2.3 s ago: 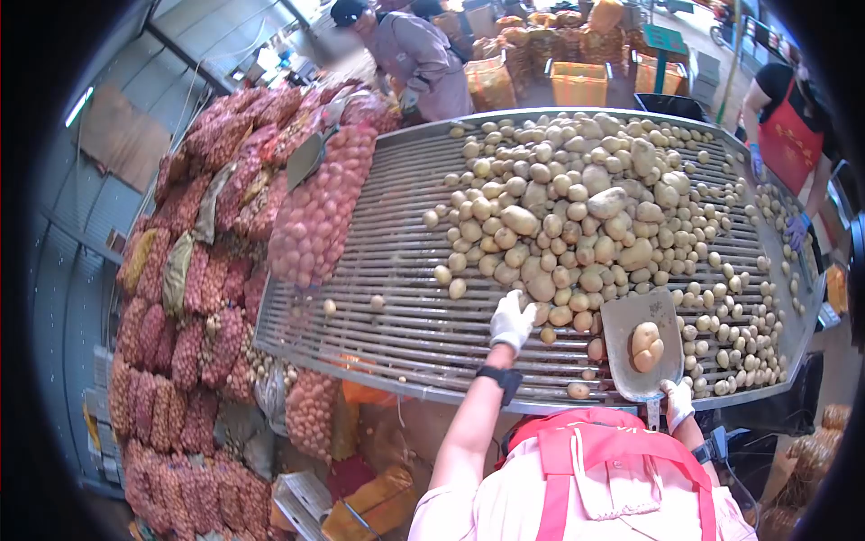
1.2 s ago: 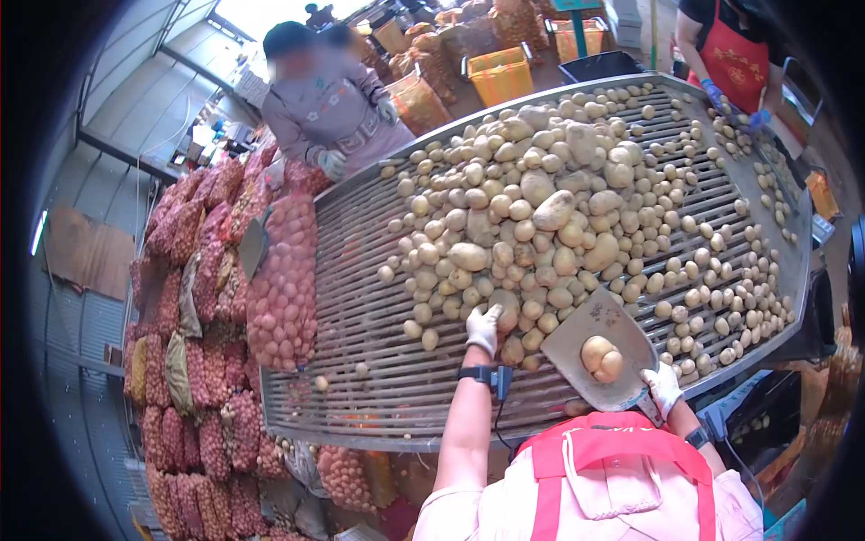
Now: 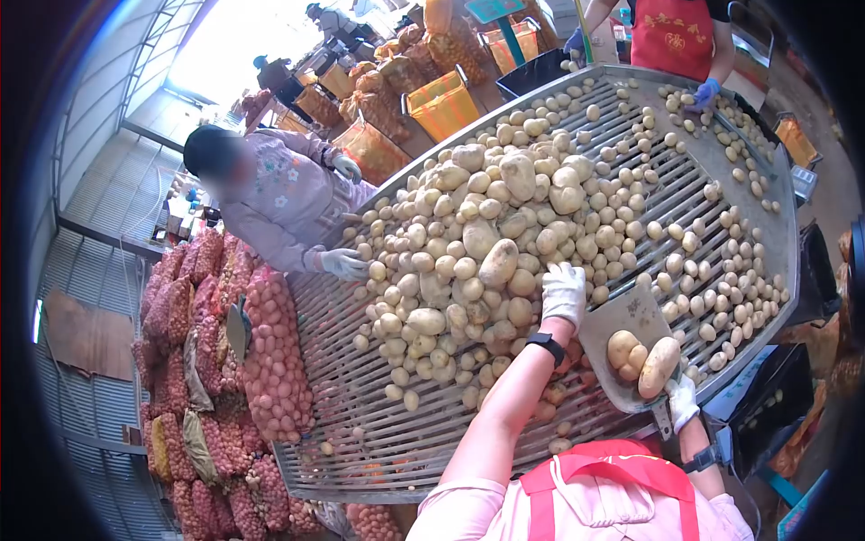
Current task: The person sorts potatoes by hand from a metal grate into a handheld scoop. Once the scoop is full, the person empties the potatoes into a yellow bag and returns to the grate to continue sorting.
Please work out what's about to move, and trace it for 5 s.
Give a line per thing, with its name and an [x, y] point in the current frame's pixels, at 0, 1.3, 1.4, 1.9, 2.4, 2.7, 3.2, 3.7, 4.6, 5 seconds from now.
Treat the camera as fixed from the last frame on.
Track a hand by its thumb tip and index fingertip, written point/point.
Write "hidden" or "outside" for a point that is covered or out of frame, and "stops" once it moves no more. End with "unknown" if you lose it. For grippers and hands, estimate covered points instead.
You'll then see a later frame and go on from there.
metal scoop: [631, 349] [599, 364] [600, 365] [608, 365] [608, 361] [608, 362] [604, 362] [606, 364] [598, 360] [591, 384]
long smooth potato: [658, 367] [635, 378] [635, 379] [637, 378] [639, 378] [642, 374] [641, 372] [643, 371] [633, 368] [625, 379]
large scarred potato: [499, 262] [594, 333] [594, 333] [596, 330] [596, 331] [595, 330] [590, 334] [586, 335] [587, 333] [571, 361]
large oblong potato: hidden [527, 294] [537, 326] [564, 360] [570, 367] [574, 367] [574, 368] [576, 368] [561, 372] [552, 398]
blemished oval potato: hidden hidden hidden hidden hidden hidden hidden [479, 404] [502, 404] [593, 431]
knobbly potato: [626, 354] [596, 374] [598, 375] [603, 371] [603, 370] [606, 369] [606, 370] [605, 368] [596, 369] [591, 390]
left hand: [574, 285]/[575, 276] [519, 284]/[515, 274] [531, 319]/[528, 312] [568, 354]/[555, 343] [562, 299]/[562, 296] [558, 310]/[550, 295] [510, 357]/[509, 352] [436, 378]/[436, 376] [503, 407]/[490, 401] [580, 434]/[581, 418]
right hand: [664, 379]/[662, 367] [642, 386]/[638, 380] [642, 387]/[639, 380] [644, 388]/[641, 385] [643, 387]/[642, 383] [647, 382]/[646, 376] [644, 381]/[641, 375] [647, 382]/[643, 374] [642, 380]/[639, 372] [640, 386]/[634, 381]

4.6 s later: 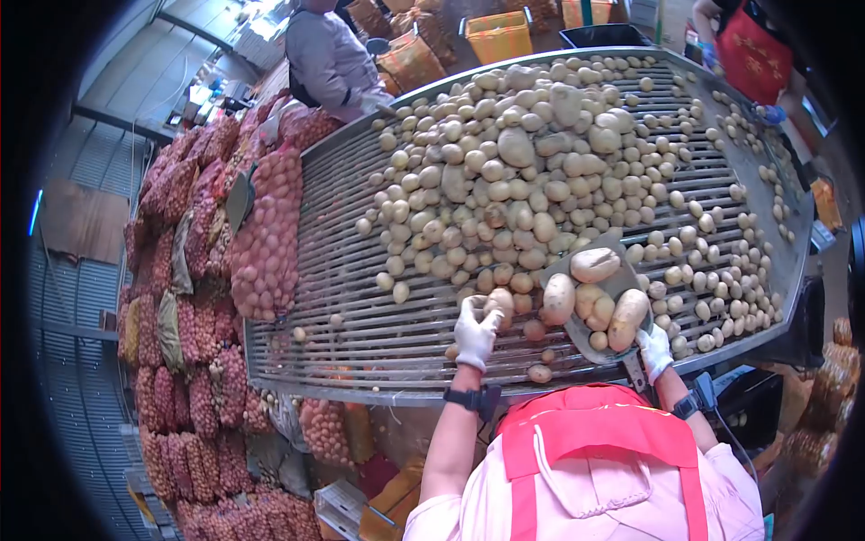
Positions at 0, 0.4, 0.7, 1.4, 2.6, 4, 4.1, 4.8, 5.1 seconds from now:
metal scoop: [597, 298] [586, 318] [557, 342] [373, 498] [345, 513] [516, 343] stops
long smooth potato: [627, 319] [618, 326] [595, 340] [381, 487] hidden hidden hidden hidden hidden
large scarred potato: [595, 264] [573, 285] [538, 311] [354, 495] hidden hidden hidden hidden hidden
large oblong potato: [558, 299] [544, 321] [525, 359] [379, 518] hidden hidden hidden hidden hidden
blemished oval potato: [499, 306] [588, 352] [568, 378] [390, 515] hidden hidden hidden hidden hidden
knobbly potato: [593, 306] [584, 324] [557, 346] [377, 501] hidden hidden hidden hidden hidden
round potato: hidden hidden hidden hidden hidden hidden hidden [575, 244] [571, 265]
left hand: [498, 311]/[486, 302] [571, 355]/[576, 337] [501, 421]/[497, 412] [440, 517]/[437, 504] [410, 537]/[411, 526] [502, 384]/[500, 405] stops
right hand: [635, 330]/[633, 323] [632, 335]/[626, 329] [608, 346]/[600, 344] [387, 487]/[387, 487] [368, 509]/[373, 508] [632, 266]/[632, 240] [630, 267]/[631, 244] [577, 244]/[568, 238] [581, 249]/[563, 266]

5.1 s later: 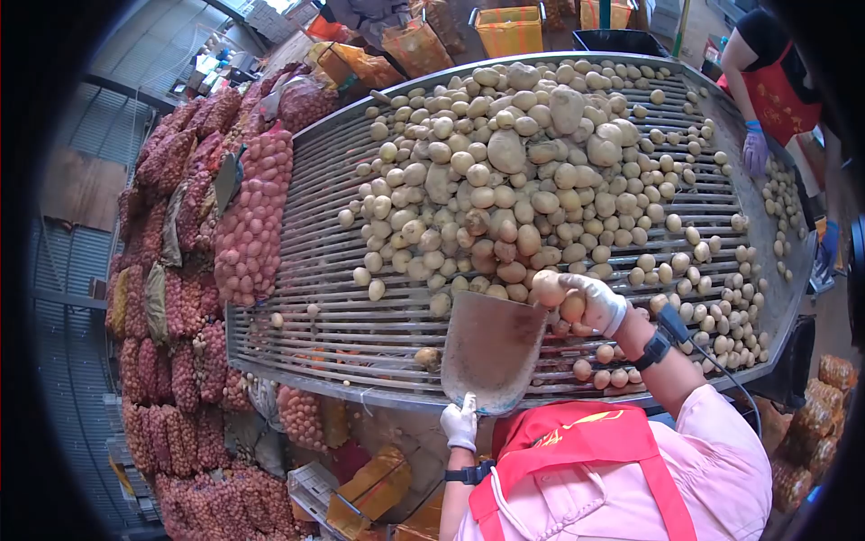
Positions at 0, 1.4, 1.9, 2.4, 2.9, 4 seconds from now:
metal scoop: [492, 352] [492, 362] [491, 362] [505, 355] [503, 352] [414, 414]
round potato: [547, 288] [493, 363] [491, 366] [502, 361] [499, 360] [403, 430]
round potato: [573, 307] [477, 383] [479, 387] [485, 378] [484, 379] [428, 442]
round potato: hidden [501, 388] [502, 387] [507, 387] [508, 383] [446, 431]
round potato: hidden [527, 239] [554, 270] [524, 379] [526, 358] [423, 420]
oval potato: hidden hidden hidden [541, 202] [505, 317] [487, 380]
left hand: [471, 393]/[467, 413] [475, 407]/[472, 425] [474, 405]/[473, 423] [479, 397]/[473, 416] [479, 397]/[476, 418] [428, 458]/[442, 464]
right hand: [560, 273]/[540, 288] [522, 243]/[528, 224] [560, 246]/[536, 258] [542, 212]/[536, 194] [523, 291]/[512, 279] [479, 365]/[464, 366]

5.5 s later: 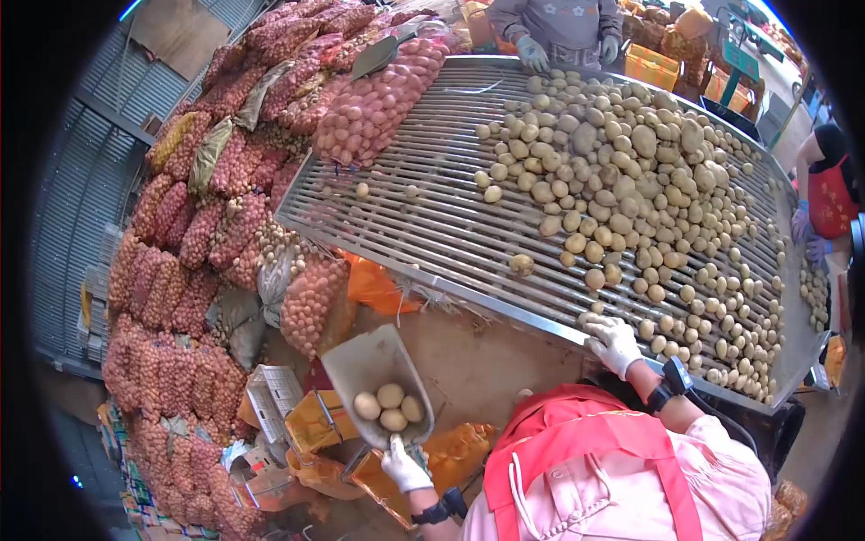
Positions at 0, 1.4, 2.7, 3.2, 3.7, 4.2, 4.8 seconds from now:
metal scoop: [378, 385] [669, 283] [472, 307] [447, 317] [490, 301] [578, 269] [519, 271]
round potato: [366, 406] [647, 284] [460, 321] [441, 330] [470, 321] [554, 276] [498, 281]
round potato: [393, 421] [651, 314] [488, 335] [473, 338] [499, 340] [567, 306] [515, 305]
round potato: [412, 408] [672, 321] [506, 323] [487, 324] [523, 323] [591, 309] [537, 303]
round potato: [389, 395] [665, 296] [482, 316] [461, 321] [498, 312] [580, 284] [524, 283]
dark damaged potato: [520, 264] [521, 262] outside hidden hidden hidden hidden
left hand: [393, 435]/[407, 442] [526, 273]/[516, 254] outside outside [476, 399]/[484, 391] [555, 329]/[561, 337] [512, 325]/[514, 339]
right hand: [591, 343]/[590, 327] [669, 338]/[665, 332] [519, 329]/[517, 339] [504, 335]/[499, 343] [526, 347]/[522, 347] [583, 334]/[578, 319] [614, 284]/[615, 258]

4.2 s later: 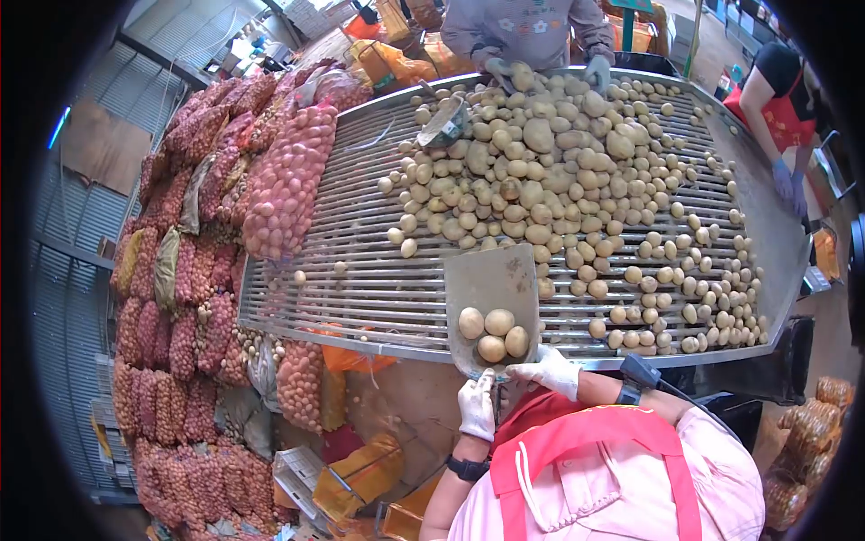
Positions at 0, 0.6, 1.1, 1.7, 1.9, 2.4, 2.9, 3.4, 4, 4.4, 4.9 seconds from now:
metal scoop: [492, 308] [441, 325] [462, 294] [447, 287] [451, 288] [432, 298] [437, 303] [411, 308] [416, 306] [423, 309] [428, 309]
round potato: [470, 323] [423, 342] [439, 295] [429, 290] [433, 291] [414, 303] [418, 307] [396, 316] [399, 312] [405, 314] [410, 313]
round potato: [492, 348] [446, 359] [447, 320] [436, 310] [439, 311] [423, 322] [425, 327] [407, 333] [408, 329] [413, 333] [416, 334]
round potato: [518, 342] [468, 350] [469, 324] [458, 313] [460, 315] [443, 322] [446, 330] [425, 332] [427, 330] [433, 336] [436, 338]
round potato: [499, 322] [449, 335] [460, 303] [449, 295] [452, 297] [434, 306] [438, 312] [415, 317] [417, 315] [424, 318] [428, 319]
round potato: hidden [543, 286] [540, 269] [455, 280] [460, 282] [438, 291] [446, 297] [432, 317] [435, 315] [443, 321] [447, 325]
small round potato: hidden hidden hidden [517, 249] [488, 240] [418, 283] [431, 286] [399, 297] [404, 292] [415, 293] [421, 293]
oval potato: hidden hidden hidden hidden hidden [509, 265] [460, 248] [416, 284] [418, 282] [435, 284] [454, 292]
oval potato: hidden hidden hidden hidden hidden hidden hidden [461, 254] [487, 247] [518, 249] hidden
left hand: [487, 372]/[498, 376] [448, 378]/[455, 390] [441, 335]/[436, 352] [430, 324]/[430, 340] [432, 325]/[430, 343] [417, 336]/[414, 352] [419, 339]/[415, 360] [403, 346]/[401, 364] stops
right hand: [509, 374]/[508, 356] [546, 299]/[540, 272] [550, 259]/[534, 261] [519, 258]/[514, 241] [495, 239]/[495, 229] [509, 276]/[505, 252] [461, 262]/[460, 239] [476, 252]/[468, 243] [493, 232]/[479, 242] [533, 238]/[528, 242] [528, 308]/[521, 287]

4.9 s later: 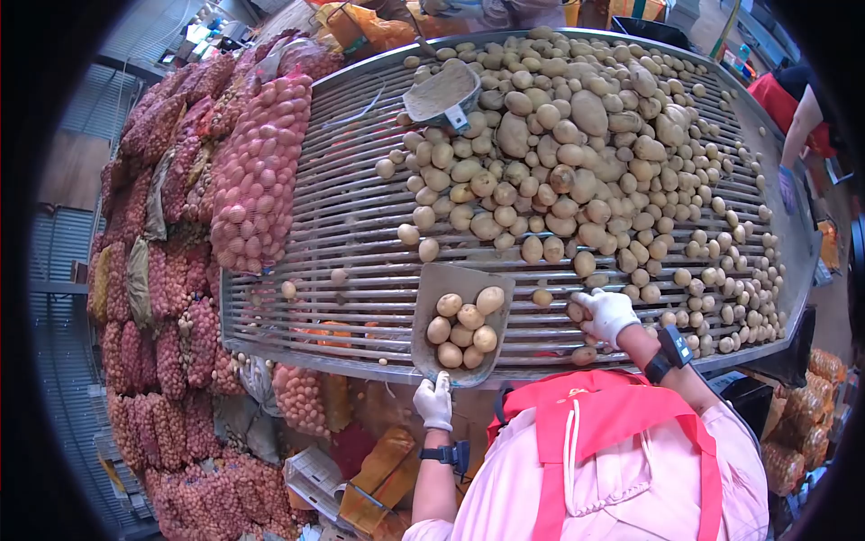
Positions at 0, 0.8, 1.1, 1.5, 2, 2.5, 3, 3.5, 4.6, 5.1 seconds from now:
metal scoop: [459, 323] [513, 321] [513, 320] [507, 325] [509, 331] [513, 323] [507, 320] [507, 321] [652, 328] [709, 388]
round potato: [438, 330] [489, 322] [490, 323] hidden hidden hidden hidden hidden hidden hidden
round potato: [449, 354] [489, 351] [490, 351] hidden hidden hidden hidden hidden hidden hidden
oval potato: [489, 300] [551, 314] [551, 314] [552, 315] [553, 317] [550, 313] [543, 312] [546, 312] [680, 346] [710, 417]
round potato: [577, 311] [521, 331] [528, 328] hidden hidden hidden hidden hidden hidden hidden
oval potato: [553, 249] [553, 249] [548, 246] [511, 289] hidden hidden hidden hidden hidden hidden
pale oval potato: [408, 234] [408, 234] [408, 234] [408, 234] [408, 234] [408, 234] [408, 234] [412, 247] [741, 357] [718, 487]
left hand: [443, 372]/[439, 392] [480, 366]/[468, 382] [479, 365]/[470, 380] [479, 365]/[470, 380] [481, 365]/[471, 380] [480, 364]/[472, 379] [477, 363]/[471, 380] [478, 362]/[471, 379] [603, 344]/[587, 345] [690, 377]/[676, 374]
right hand: [587, 325]/[577, 298] [574, 260]/[572, 245] [554, 264]/[548, 243] [512, 304]/[500, 277] [472, 266]/[460, 256] [430, 254]/[424, 245] [411, 231]/[399, 217] [412, 255]/[395, 236] [765, 372]/[744, 353] [731, 499]/[728, 483]

